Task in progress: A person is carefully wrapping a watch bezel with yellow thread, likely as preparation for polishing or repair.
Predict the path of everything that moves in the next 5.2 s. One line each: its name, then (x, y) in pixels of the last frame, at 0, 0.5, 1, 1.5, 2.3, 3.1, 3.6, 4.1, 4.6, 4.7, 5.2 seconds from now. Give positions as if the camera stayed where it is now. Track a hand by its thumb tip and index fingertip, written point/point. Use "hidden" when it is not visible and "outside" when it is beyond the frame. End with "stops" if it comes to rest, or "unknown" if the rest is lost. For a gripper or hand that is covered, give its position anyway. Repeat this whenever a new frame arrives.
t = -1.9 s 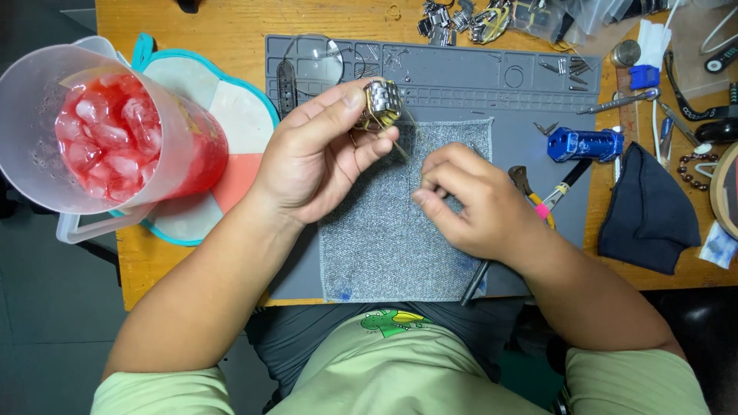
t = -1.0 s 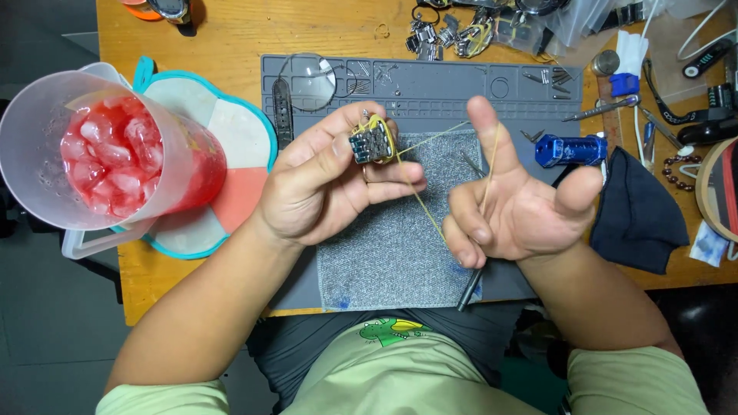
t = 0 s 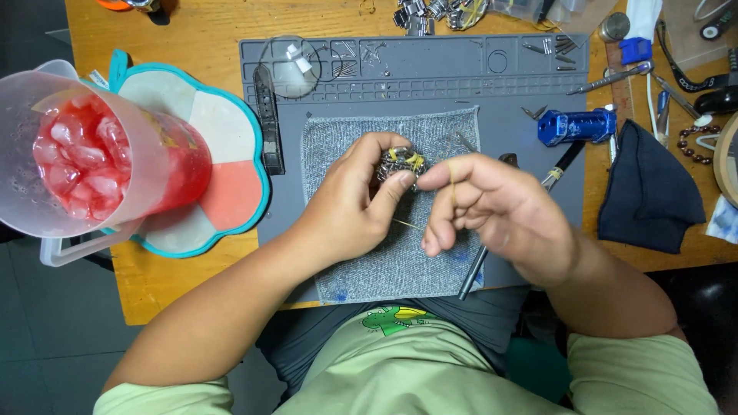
silver metal wristwatch: (400, 165) (390, 152) (397, 158) (407, 180) (404, 160) (393, 146) (376, 132) (372, 126) (366, 120) (370, 122) (380, 124)
yellow rubber band: (444, 198) (398, 177) (414, 191) (436, 197) (415, 170) (410, 164) (394, 153) (381, 165) (389, 147) (387, 149) (390, 174)
left hand: (407, 178)/(405, 149) (388, 154)/(398, 130) (376, 149)/(406, 138) (414, 188)/(419, 164) (405, 176)/(411, 136) (396, 164)/(391, 123) (373, 143)/(378, 110) (364, 131)/(372, 105) (353, 123)/(365, 97) (358, 124)/(368, 101) (359, 127)/(376, 105)
right hand: (481, 229)/(423, 186) (400, 235)/(388, 222) (436, 184)/(424, 199) (490, 171)/(480, 134) (431, 193)/(437, 201) (422, 209)/(417, 220) (410, 193)/(417, 169) (403, 213)/(392, 209) (411, 187)/(407, 157) (405, 195)/(400, 181) (390, 275)/(394, 210)

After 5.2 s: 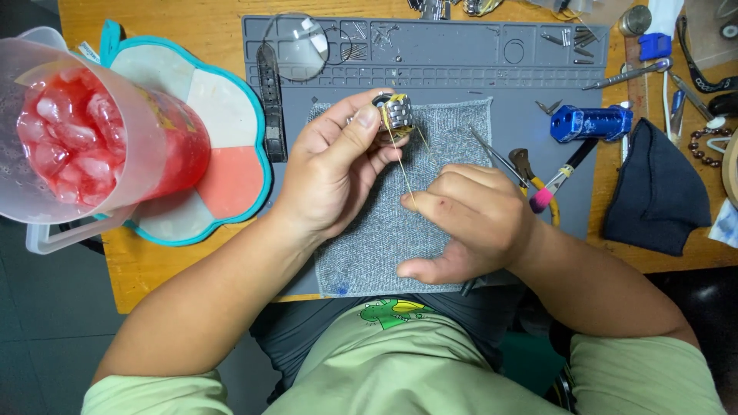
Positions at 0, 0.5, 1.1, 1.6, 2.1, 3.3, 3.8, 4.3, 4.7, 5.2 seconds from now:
silver metal wristwatch: (393, 114) (402, 148) (421, 154) (420, 149) (417, 135) (405, 125) (406, 133) (399, 129) (407, 151) (416, 159)
yellow rubber band: (404, 167) (434, 168) (474, 147) (460, 163) (434, 154) (413, 153) (434, 150) (414, 174) (461, 155) (474, 146)
left hand: (372, 116)/(390, 93) (378, 152)/(410, 113) (416, 168)/(427, 126) (423, 165)/(418, 133) (411, 152)/(402, 120) (387, 134)/(403, 114) (387, 131)/(411, 121) (378, 127)/(407, 120) (383, 157)/(415, 129) (410, 177)/(421, 132)
right hand: (400, 274)/(406, 205) (496, 148)/(478, 183) (619, 170)/(444, 114) (537, 198)/(434, 148) (430, 210)/(420, 154) (436, 187)/(438, 176) (451, 166)/(451, 143) (421, 230)/(445, 211) (553, 166)/(510, 170) (628, 185)/(447, 121)

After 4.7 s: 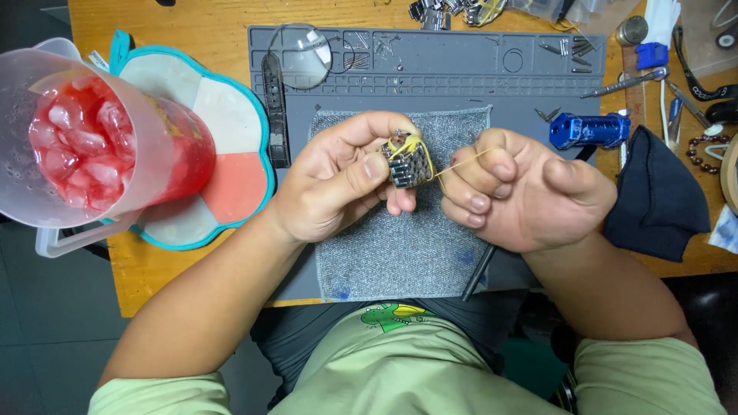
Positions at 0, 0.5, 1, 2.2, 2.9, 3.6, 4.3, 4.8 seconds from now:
silver metal wristwatch: (407, 159) (415, 167) (414, 174) (385, 134) (390, 133) (418, 156) (417, 167) (406, 165)
yellow rubber band: (459, 164) (471, 155) (454, 165) (399, 140) (397, 126) (415, 154) hidden hidden
left hand: (383, 165)/(414, 138) (410, 184)/(420, 141) (420, 190)/(413, 150) (393, 147)/(370, 121) (394, 147)/(384, 122) (411, 165)/(413, 153) (422, 192)/(418, 172) (408, 186)/(408, 154)
right hand: (548, 175)/(506, 179) (619, 193)/(445, 130) (584, 235)/(434, 147) (408, 276)/(397, 208) (427, 194)/(425, 165) (426, 168)/(425, 139) unknown

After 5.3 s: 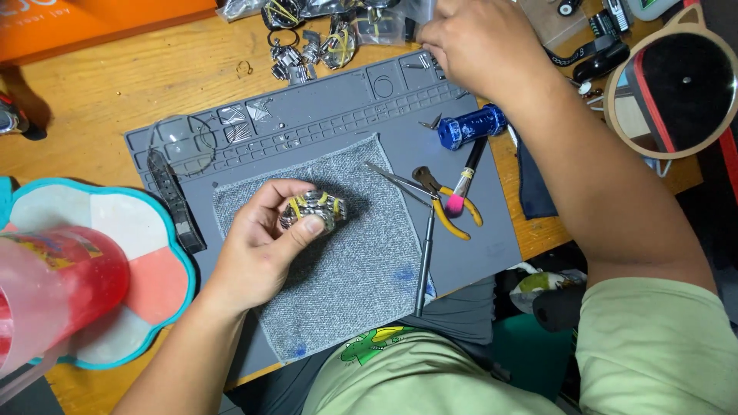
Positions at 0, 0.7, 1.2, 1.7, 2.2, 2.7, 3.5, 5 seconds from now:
silver metal wristwatch: (314, 211) (286, 188) (285, 185) (281, 183) (267, 181) (263, 178) (296, 211) (249, 203)
yellow rubber band: hidden hidden hidden (453, 10) hidden hidden (302, 181) (322, 180)
left hand: (317, 223)/(313, 192) (272, 193)/(286, 164) (265, 184)/(282, 164) (262, 184)/(272, 164) (248, 185)/(257, 161) (245, 182)/(249, 161) (302, 218)/(298, 198) (235, 218)/(252, 174)
right hand: (432, 41)/(426, 37) (456, 29)/(438, 34) (449, 22)/(443, 31) (468, 16)/(469, 20) (429, 410)/(438, 402) (380, 391)/(393, 368) (342, 248)/(329, 235) (408, 164)/(401, 189)

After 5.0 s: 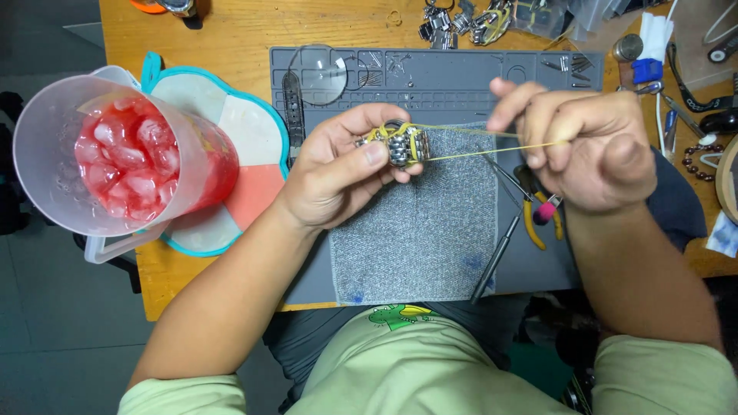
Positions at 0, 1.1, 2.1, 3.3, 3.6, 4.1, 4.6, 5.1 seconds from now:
silver metal wristwatch: (398, 144) (442, 136) (446, 145) (414, 103) (416, 101) (434, 129) (449, 157) (438, 139)
yellow rubber band: (484, 142) (497, 103) (509, 96) (439, 155) (447, 134) (478, 134) (504, 119) (442, 162)
left hand: (385, 153)/(407, 118) (437, 143)/(450, 117) (448, 161)/(450, 124) (404, 107)/(409, 86) (402, 107)/(412, 84) (424, 136)/(441, 111) (453, 165)/(462, 138) (442, 145)/(444, 121)
right hand: (612, 144)/(550, 173) (646, 108)/(478, 71) (605, 75)/(504, 69) (441, 212)/(473, 212) (479, 167)/(516, 184) (508, 94)/(530, 128) (542, 110)/(526, 118) (436, 208)/(446, 195)

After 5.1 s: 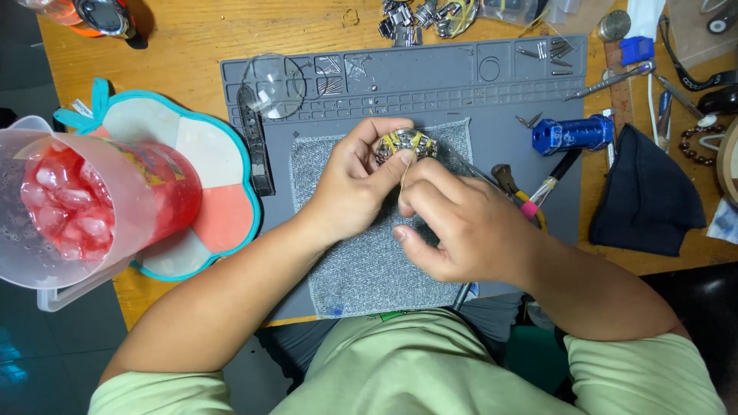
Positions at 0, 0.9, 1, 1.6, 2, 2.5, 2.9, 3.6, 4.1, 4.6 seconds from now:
silver metal wristwatch: (405, 146) (397, 139) (397, 139) (398, 143) (397, 143) (389, 127) (406, 155) (407, 147) (399, 149) (399, 144)
yellow rubber band: (405, 176) (395, 163) (396, 163) (396, 157) (401, 153) (410, 158) (442, 149) (438, 147) (422, 163) (403, 132)
left hand: (409, 154)/(411, 126) (396, 147)/(399, 116) (397, 148)/(401, 117) (395, 145)/(407, 109) (400, 149)/(408, 112) (376, 135)/(394, 96) (399, 166)/(425, 124) (413, 160)/(415, 121) (407, 159)/(399, 129) (403, 154)/(410, 109)
right hand: (401, 227)/(411, 213) (393, 195)/(399, 184) (394, 200)/(402, 182) (396, 206)/(396, 169) (398, 204)/(401, 173) (423, 166)/(429, 183) (467, 131)/(454, 158) (454, 164)/(423, 131) (449, 180)/(415, 132) (381, 247)/(401, 135)

